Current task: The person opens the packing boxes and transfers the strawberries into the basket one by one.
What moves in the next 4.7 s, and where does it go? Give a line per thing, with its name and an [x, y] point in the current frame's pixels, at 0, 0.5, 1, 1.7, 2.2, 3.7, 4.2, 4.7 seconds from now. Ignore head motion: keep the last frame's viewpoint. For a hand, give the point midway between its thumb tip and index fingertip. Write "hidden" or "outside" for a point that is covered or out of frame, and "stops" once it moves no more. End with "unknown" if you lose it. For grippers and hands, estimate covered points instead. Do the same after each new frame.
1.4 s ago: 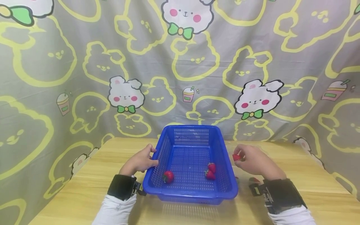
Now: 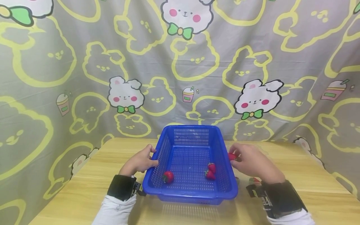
red strawberry: [232, 156] [229, 157] [226, 159] [218, 163] [208, 163] [212, 182] stops
right hand: [231, 160] [228, 161] [225, 163] [218, 167] [207, 168] [205, 169] [207, 166] [224, 153]

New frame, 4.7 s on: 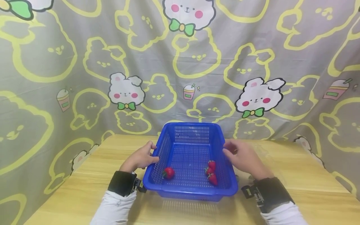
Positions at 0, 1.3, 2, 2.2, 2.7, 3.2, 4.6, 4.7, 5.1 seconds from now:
red strawberry: hidden hidden [237, 168] [237, 167] [238, 166] [238, 164] [235, 151] [235, 149] [233, 146]
right hand: [225, 152] [233, 176] [234, 177] [234, 177] [236, 175] [236, 173] [233, 156] [233, 154] [234, 148]

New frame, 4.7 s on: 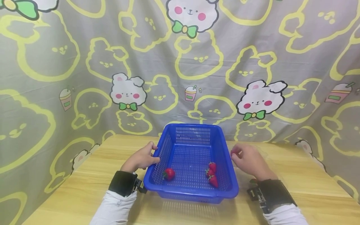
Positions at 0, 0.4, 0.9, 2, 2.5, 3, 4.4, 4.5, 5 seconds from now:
red strawberry: [236, 151] [234, 148] [232, 146] [224, 145] [214, 151] [212, 155] hidden hidden [213, 167]
right hand: [234, 156] [235, 150] [234, 148] [226, 148] [216, 155] [212, 158] [212, 163] [212, 163] [224, 156]

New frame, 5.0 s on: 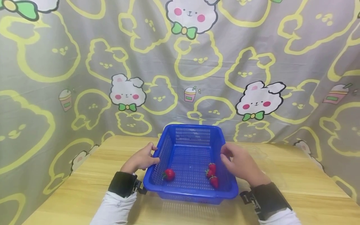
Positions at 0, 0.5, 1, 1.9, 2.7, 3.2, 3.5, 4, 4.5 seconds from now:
red strawberry: hidden [254, 183] [254, 180] [252, 174] [252, 171] [252, 169] [251, 168] [250, 166] [249, 163]
right hand: [223, 157] [253, 168] [253, 181] [252, 181] [251, 178] [251, 177] [250, 174] [248, 171] [247, 166]

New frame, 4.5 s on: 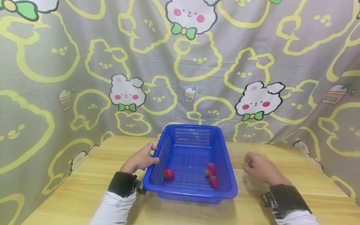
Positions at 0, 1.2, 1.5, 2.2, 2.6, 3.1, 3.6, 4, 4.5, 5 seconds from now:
red strawberry: [248, 163] [247, 156] [246, 154] [246, 151] [246, 150] [243, 150] [239, 151] [235, 152] [230, 154] [223, 157]
right hand: [247, 166] [245, 158] [245, 155] [244, 153] [244, 152] [241, 152] [237, 152] [232, 153] [227, 156] [221, 159]

